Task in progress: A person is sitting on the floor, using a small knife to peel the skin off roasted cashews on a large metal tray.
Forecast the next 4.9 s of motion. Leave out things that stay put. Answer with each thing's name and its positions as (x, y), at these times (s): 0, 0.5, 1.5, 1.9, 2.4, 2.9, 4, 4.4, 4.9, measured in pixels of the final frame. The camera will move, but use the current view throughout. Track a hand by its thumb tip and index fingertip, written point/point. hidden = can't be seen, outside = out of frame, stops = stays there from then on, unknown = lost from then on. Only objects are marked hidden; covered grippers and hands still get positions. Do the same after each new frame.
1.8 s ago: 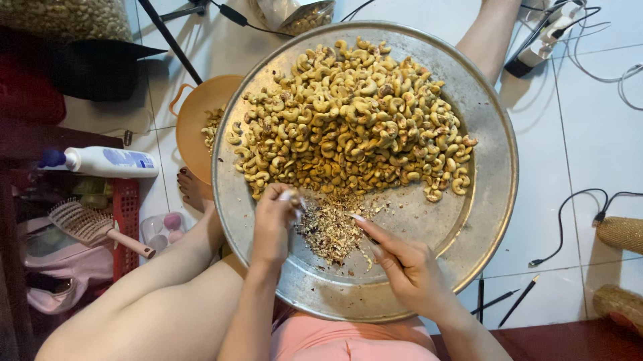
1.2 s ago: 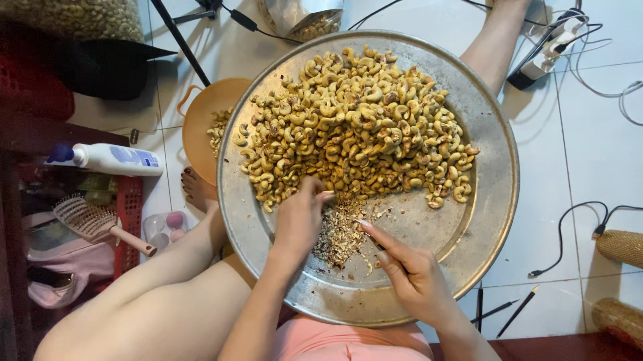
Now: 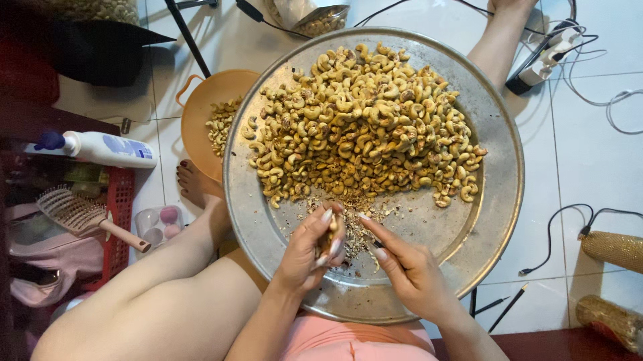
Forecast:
small knife: (377, 243) (379, 239) (356, 243) (360, 247) (359, 250) (360, 249) (366, 243) (363, 240) (358, 239)
handful of cashews: (330, 233) (333, 228) (341, 240) (345, 242) (342, 244) (343, 242) (338, 229) stops
left hand: (331, 217)/(342, 211) (333, 219)/(340, 213) (339, 242)/(350, 235) (338, 244)/(352, 237) (337, 247)/(351, 239) (336, 246)/(350, 238) (333, 229)/(347, 217) (334, 234)/(350, 227) (336, 233)/(351, 229)
right hand: (376, 253)/(363, 220) (379, 248)/(370, 210) (357, 256)/(346, 219) (363, 257)/(343, 221) (362, 263)/(342, 229) (361, 259)/(340, 222) (370, 254)/(360, 210) (364, 255)/(351, 214) (371, 248)/(359, 217)

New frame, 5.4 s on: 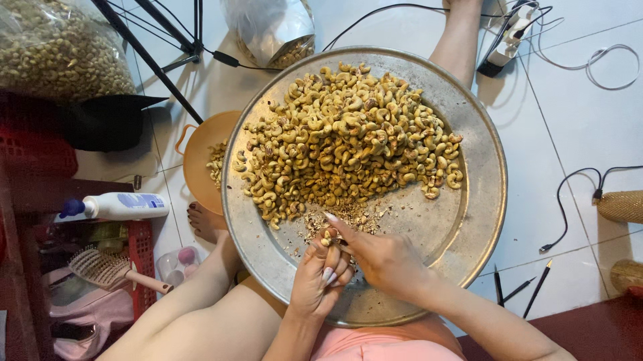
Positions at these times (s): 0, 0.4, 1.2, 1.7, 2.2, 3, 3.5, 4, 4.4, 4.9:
small knife: (343, 243) (345, 245) (351, 243) (342, 249) (344, 249) (342, 249) (354, 242) (380, 229) (379, 239) (355, 247)
left hand: (326, 240)/(335, 234) (323, 244)/(337, 234) (327, 244)/(329, 230) (332, 245)/(332, 238) (329, 244)/(334, 240) (332, 246)/(335, 244) (336, 244)/(340, 246) (330, 201)/(325, 193) (333, 217)/(336, 216) (316, 242)/(330, 231)
right hand: (352, 249)/(333, 222) (350, 256)/(331, 224) (354, 254)/(339, 216) (348, 258)/(328, 228) (351, 258)/(333, 226) (349, 258)/(330, 228) (355, 247)/(337, 221) (381, 240)/(365, 210) (380, 249)/(362, 222) (356, 257)/(340, 220)

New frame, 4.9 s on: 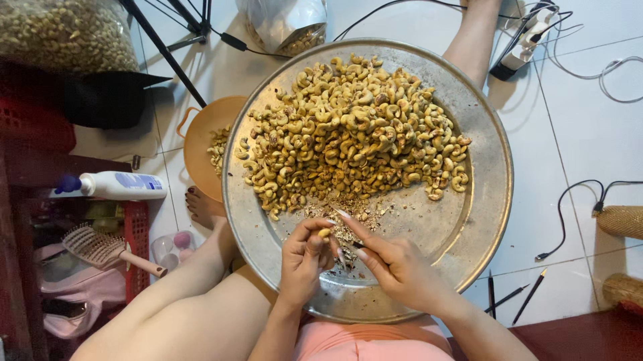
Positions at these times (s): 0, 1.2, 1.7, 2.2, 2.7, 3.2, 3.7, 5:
small knife: (358, 245) (346, 242) (359, 237) (346, 245) (346, 246) (346, 249) (348, 252) (344, 255)
handful of cashews: (323, 234) (328, 243) (322, 239) (329, 240) (328, 241) (331, 245) (334, 249) (328, 245)
left hand: (318, 237)/(332, 226) (334, 245)/(336, 235) (316, 228)/(334, 230) (334, 247)/(349, 229) (330, 252)/(342, 232) (332, 257)/(343, 240) (338, 260)/(347, 247) (338, 252)/(340, 252)
right hand: (358, 255)/(344, 216) (354, 253)/(332, 223) (356, 247)/(345, 204) (346, 250)/(332, 211) (354, 256)/(339, 209) (347, 255)/(331, 213) (349, 261)/(328, 224) (368, 257)/(330, 237)

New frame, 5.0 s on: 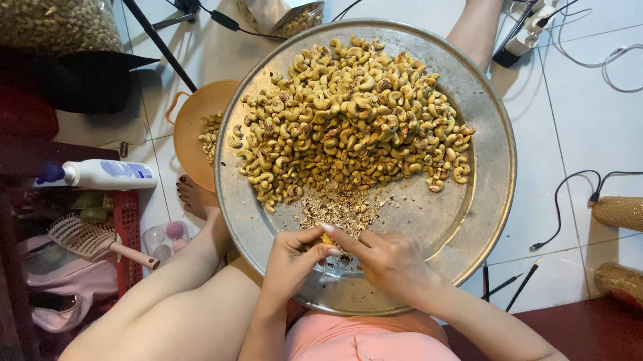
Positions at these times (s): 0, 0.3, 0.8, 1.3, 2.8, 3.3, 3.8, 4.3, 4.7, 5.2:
small knife: (344, 249) (370, 216) (375, 228) (374, 232) (378, 227) (383, 232) (363, 234) (360, 227) (373, 227) (382, 230)
handful of cashews: (328, 239) (276, 223) hidden hidden hidden hidden hidden hidden hidden hidden
left hand: (338, 246)/(340, 245) (265, 209)/(280, 206) (161, 126)/(166, 122) (334, 186)/(324, 180) (321, 187)/(317, 173) (325, 187)/(324, 187) (321, 212)/(324, 189) (312, 211)/(321, 198) (327, 194)/(320, 190) (325, 196)/(323, 193)
right hand: (369, 250)/(329, 230) (371, 229)/(360, 196) (377, 239)/(362, 205) (374, 243)/(359, 211) (379, 238)/(365, 208) (384, 244)/(368, 215) (363, 244)/(347, 216) (360, 238)/(348, 207) (373, 236)/(359, 210) (382, 238)/(366, 210)

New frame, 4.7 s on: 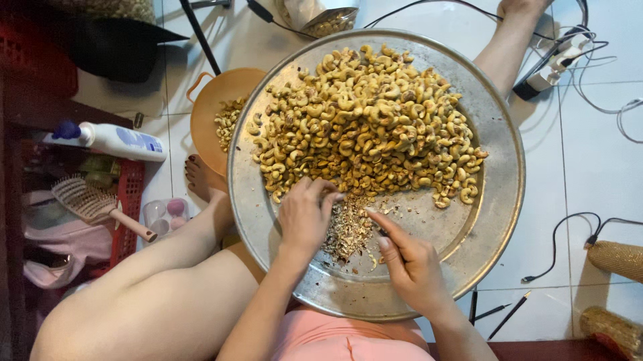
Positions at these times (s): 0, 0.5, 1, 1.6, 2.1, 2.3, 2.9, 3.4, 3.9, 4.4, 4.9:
small knife: (383, 233) (392, 237) (388, 236) (381, 235) (377, 233) (360, 241) (352, 238) stops
left hand: (339, 195)/(333, 190) (338, 196)/(336, 193) (348, 203)/(336, 195) (326, 209)/(335, 207) (332, 221)/(333, 206) (332, 222)/(335, 214) (332, 222)/(338, 229) (335, 223)/(335, 229) (334, 222)/(335, 230) (336, 220)/(336, 231) (336, 225)/(334, 237)
right hand: (382, 241)/(371, 214) (390, 245)/(379, 216) (390, 247)/(377, 219) (379, 245)/(368, 216) (374, 243)/(369, 206) (360, 252)/(350, 217) (358, 246)/(344, 218) (358, 250)/(344, 217) (356, 250)/(343, 217) (358, 249)/(347, 213) (356, 250)/(342, 222)

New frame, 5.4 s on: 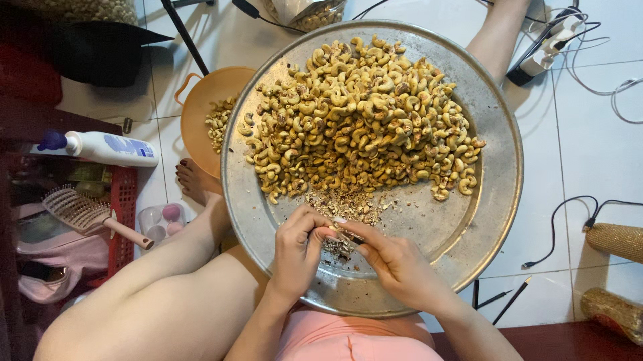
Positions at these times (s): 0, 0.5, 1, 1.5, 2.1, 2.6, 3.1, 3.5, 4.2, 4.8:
small knife: (355, 239) (360, 235) (356, 237) (353, 235) (381, 222) (390, 218) (388, 231) (382, 233) (369, 237) (383, 241)
handful of cashew pieces: (334, 230) (333, 229) (334, 228) hidden hidden hidden hidden (324, 205) (309, 217) hidden
left hand: (330, 222)/(333, 233) (330, 224)/(333, 228) (330, 223)/(332, 226) (332, 223)/(334, 223) (296, 214)/(302, 222) (333, 186)/(337, 177) (341, 184)/(337, 185) (321, 201)/(328, 188) (306, 208)/(316, 193) (329, 180)/(325, 181)
right hand: (359, 251)/(341, 223) (363, 247)/(347, 215) (358, 250)/(342, 219) (362, 247)/(346, 218) (379, 234)/(376, 195) (390, 232)/(381, 198) (387, 242)/(372, 211) (382, 244)/(367, 213) (370, 244)/(359, 203) (385, 249)/(369, 214)

